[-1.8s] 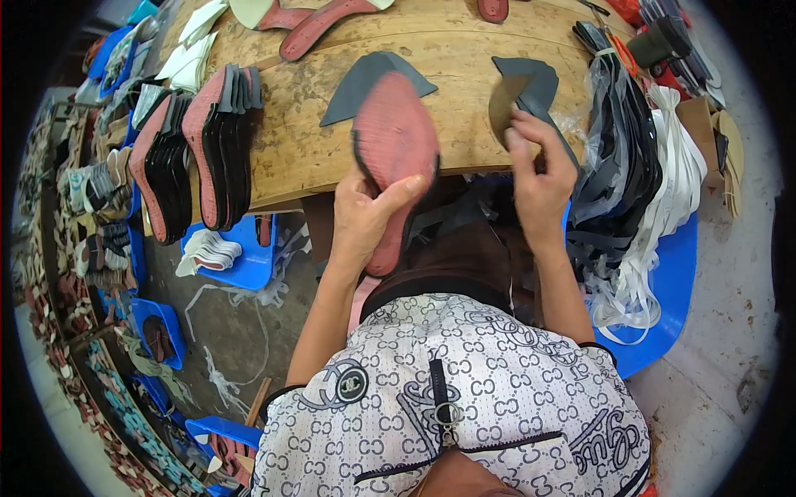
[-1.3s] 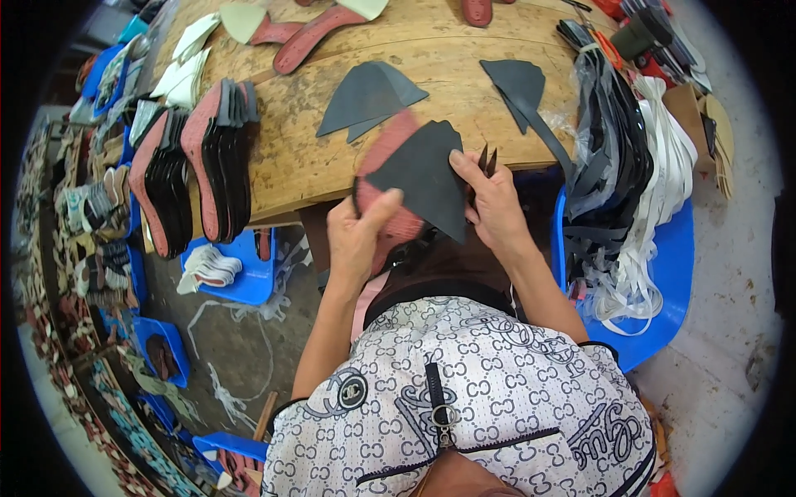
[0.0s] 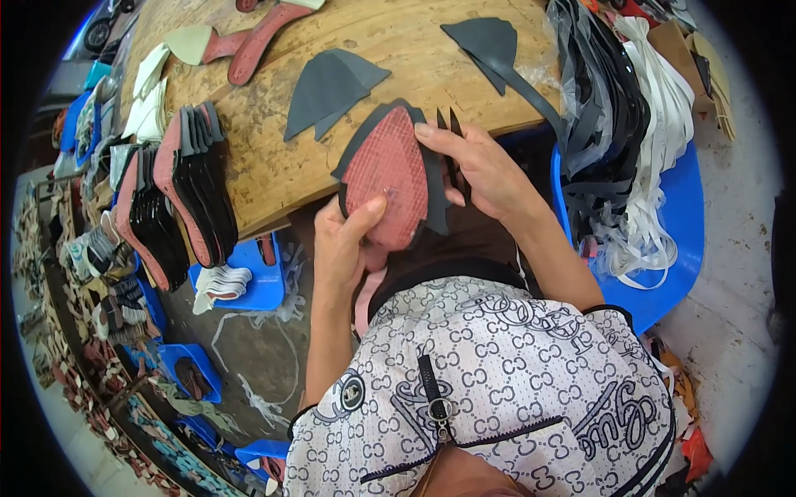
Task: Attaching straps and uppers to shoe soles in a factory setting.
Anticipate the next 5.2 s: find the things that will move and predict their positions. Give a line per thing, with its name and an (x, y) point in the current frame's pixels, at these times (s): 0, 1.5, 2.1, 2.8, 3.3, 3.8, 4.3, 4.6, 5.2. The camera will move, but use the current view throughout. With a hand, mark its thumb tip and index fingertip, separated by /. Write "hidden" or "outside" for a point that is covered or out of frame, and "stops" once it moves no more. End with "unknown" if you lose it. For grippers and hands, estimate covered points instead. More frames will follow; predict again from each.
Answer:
pink pointed insole: (387, 199) (160, 178) stops
dark gray leather toe piece: (393, 155) (184, 126) stops
pink insole with cream toe: (271, 25) (280, 10) (294, 83) (395, 183) (397, 159) (386, 232) (393, 191) (445, 234) (418, 206)
long glossy black strip: (535, 99) (455, 175) (469, 130) (532, 220) (573, 214) (498, 195) (408, 179) (440, 205) (402, 174)
small black thread snips: (451, 147) (516, 54) (528, 73) (463, 127) (467, 119) (475, 135) (484, 152) (481, 160) (474, 174)
left hand: (380, 203)/(381, 182) (284, 21)/(248, 15) (299, 68)/(304, 71) (385, 158)/(399, 157) (404, 138)/(396, 123) (373, 269)/(354, 180) (390, 291)/(391, 220) (415, 322)/(402, 228) (418, 280)/(419, 221)
right hand: (424, 130)/(425, 161) (503, 58)/(519, 55) (469, 73)/(466, 51) (423, 117)/(422, 120) (429, 108)/(437, 105) (473, 104)/(468, 103) (437, 157)/(429, 169) (477, 189)/(461, 199) (483, 116)/(445, 140)

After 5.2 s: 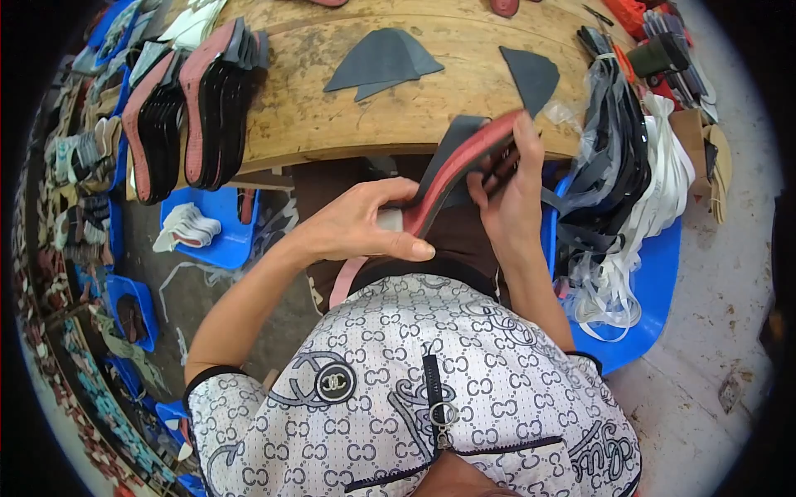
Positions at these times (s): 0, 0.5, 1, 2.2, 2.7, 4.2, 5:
pink insole with cream toe: (442, 184) (447, 215) (444, 233) (385, 224) (368, 142) (468, 146) (477, 129)
long glossy black strip: (455, 139) (466, 159) (474, 174) (440, 110) (550, 164) (480, 103) (488, 71)
small black thread snips: (500, 171) (507, 138) hidden (499, 78) (540, 204) hidden hidden
left hand: (422, 252)/(431, 203) (437, 275)/(445, 210) (431, 224)/(435, 232) (422, 267)/(424, 168) (442, 158)/(427, 80) (446, 181)/(431, 112) (470, 179)/(469, 98)
right hand: (525, 125)/(482, 136) (486, 125)/(471, 140) (535, 127)/(517, 139) (472, 50)/(449, 66) (530, 160)/(495, 166) (510, 181)/(510, 96) (503, 76)/(491, 83)

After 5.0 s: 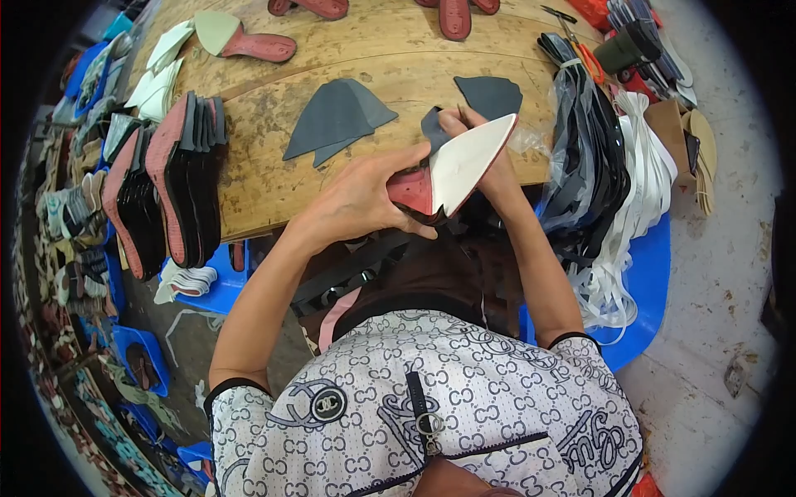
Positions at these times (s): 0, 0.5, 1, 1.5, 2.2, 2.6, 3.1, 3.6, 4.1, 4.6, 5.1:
pink insole with cream toe: (433, 184) (413, 203) (401, 205) (395, 249) (378, 263) (358, 217) (333, 160) (317, 152) (351, 183) (328, 184) (341, 179)
small black thread snips: hidden hidden hidden hidden hidden (412, 178) (379, 193) hidden hidden hidden (475, 131)
left hand: (430, 238)/(422, 150) (397, 255)/(404, 164) (392, 253)/(386, 174) (375, 226)/(379, 231) (368, 246)/(371, 233) (333, 186)/(343, 191) (295, 126)/(308, 131) (332, 137)/(353, 137) (331, 149)/(366, 152) (293, 149)/(327, 124) (315, 179)/(337, 161)
right hand: (457, 117)/(447, 125) (439, 155)/(422, 155) (422, 154)/(422, 161) (425, 202)/(419, 189) (386, 207)/(376, 205) (388, 172)/(388, 183) (363, 191)/(371, 202) (371, 210)/(387, 204) (385, 220)/(385, 240) (357, 207)/(365, 226) (469, 130)/(480, 119)

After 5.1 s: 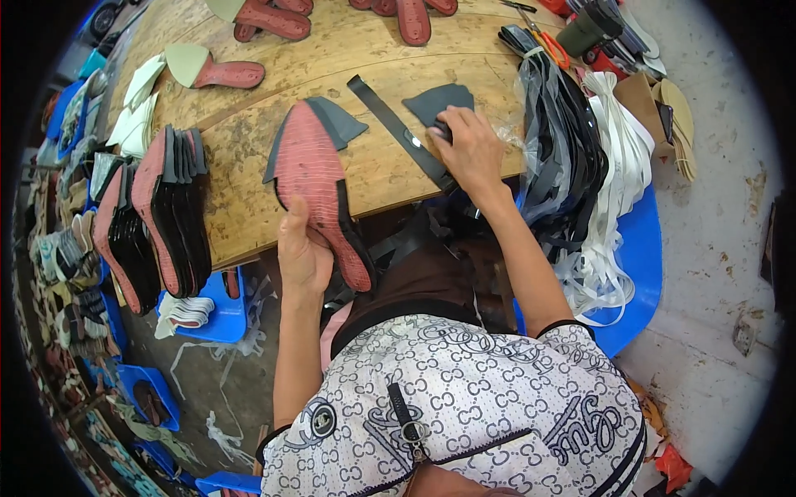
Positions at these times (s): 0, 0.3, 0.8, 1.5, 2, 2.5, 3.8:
pink insole with cream toe: (318, 196) (367, 174) (442, 137) (367, 260) (367, 254) (365, 248) (144, 186)
dark gray leather toe piece: (442, 104) (438, 108) (482, 65) (372, 223) (372, 222) (373, 223) hidden
long glossy black strip: (410, 139) (410, 139) (410, 139) (410, 139) (410, 139) (410, 139) (434, 150)
small black thread snips: (444, 132) (445, 140) (503, 119) (436, 199) (426, 211) (428, 214) hidden
left hand: (292, 199)/(313, 179) (337, 152)/(359, 139) (442, 120)/(446, 126) (339, 260)/(343, 230) (358, 263)/(365, 247) (355, 252)/(360, 236) (221, 109)/(196, 102)
right hand: (438, 132)/(448, 120) (444, 139)/(446, 127) (494, 116)/(498, 107) (408, 176)/(396, 182) (406, 181)/(390, 188) (403, 186)/(397, 202) (414, 101)/(411, 101)

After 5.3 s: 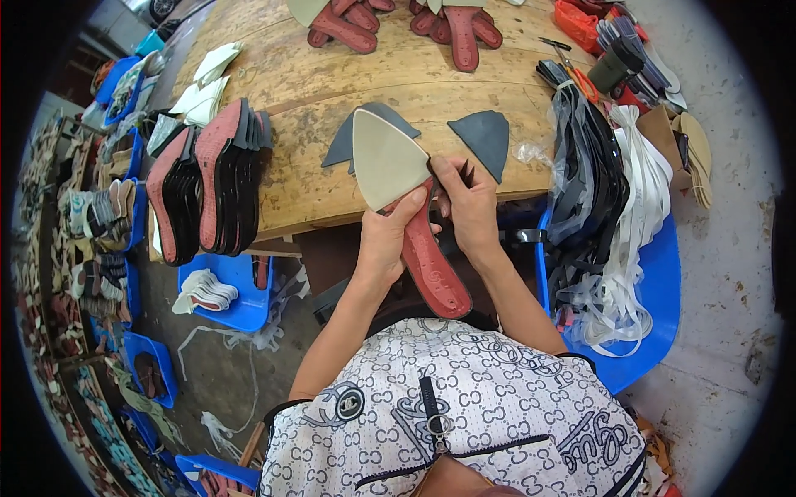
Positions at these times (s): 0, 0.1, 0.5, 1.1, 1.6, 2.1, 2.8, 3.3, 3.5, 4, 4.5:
pink insole with cream toe: (408, 211) (407, 206) (451, 225) (381, 200) (427, 259) (434, 262) (382, 224) (419, 255) (436, 260) (429, 271) (429, 273)
long glossy black strip: (438, 174) (434, 169) (467, 162) (422, 188) (433, 219) (430, 226) (356, 206) (457, 192) (460, 181) (449, 177) (446, 175)
small black thread snips: (465, 178) (456, 176) (450, 208) (442, 246) (465, 231) (491, 213) (417, 216) (479, 242) hidden hidden hidden
left hand: (422, 191)/(424, 189) (421, 188)/(422, 184) (432, 247)/(447, 146) (376, 195)/(408, 225) (406, 320)/(404, 245) (396, 315)/(410, 260) (399, 270)/(392, 232) (437, 288)/(427, 239) (442, 278)/(432, 248) (412, 267)/(404, 272) (399, 284)/(401, 302)
right hand: (437, 166)/(434, 172) (434, 163)/(430, 168) (461, 154)/(454, 166) (422, 238)/(413, 255) (468, 231)/(455, 234) (477, 211)/(469, 227) (417, 161)/(381, 181) (476, 186)/(457, 201) (491, 175)/(473, 186) (502, 165)/(481, 187) (512, 150)/(487, 177)

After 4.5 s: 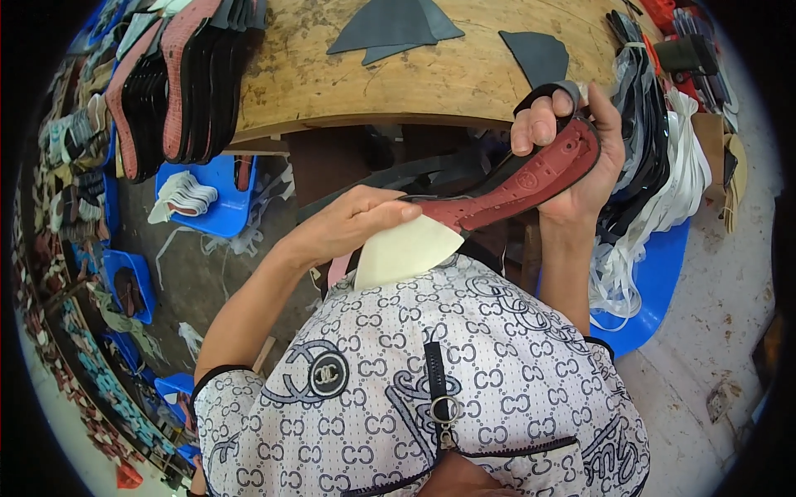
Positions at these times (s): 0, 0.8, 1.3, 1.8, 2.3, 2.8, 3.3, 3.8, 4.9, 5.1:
pink insole with cream toe: (466, 214) (446, 180) (377, 136) (483, 130) (456, 168) (475, 131) (537, 159) (520, 215) (482, 163) (511, 162)
long glossy black strip: (541, 94) (529, 96) (571, 183) (595, 59) (538, 148) (549, 156) (552, 95) (500, 156) (548, 135) (527, 108)
small black thread snips: hidden (584, 95) (595, 221) (579, 90) hidden hidden hidden (543, 156) (553, 202) (554, 211)
left hand: (415, 212)/(410, 231) (494, 249)/(486, 138) (456, 167)/(468, 80) (535, 54)/(502, 8) (474, 36)/(469, 20) (399, 62)/(402, 54) (444, 212)/(451, 146) (427, 254)/(440, 177) (478, 208)/(474, 132) (492, 227)/(495, 141)
right hand: (601, 94)/(571, 114) (564, 51)/(530, 59) (612, 176)/(574, 175) (567, 51)/(552, 39) (507, 140)/(500, 120) (439, 199)/(546, 91) (599, 121)/(555, 96) (544, 115)/(520, 129) (466, 211)/(498, 129) (508, 186)/(528, 117)

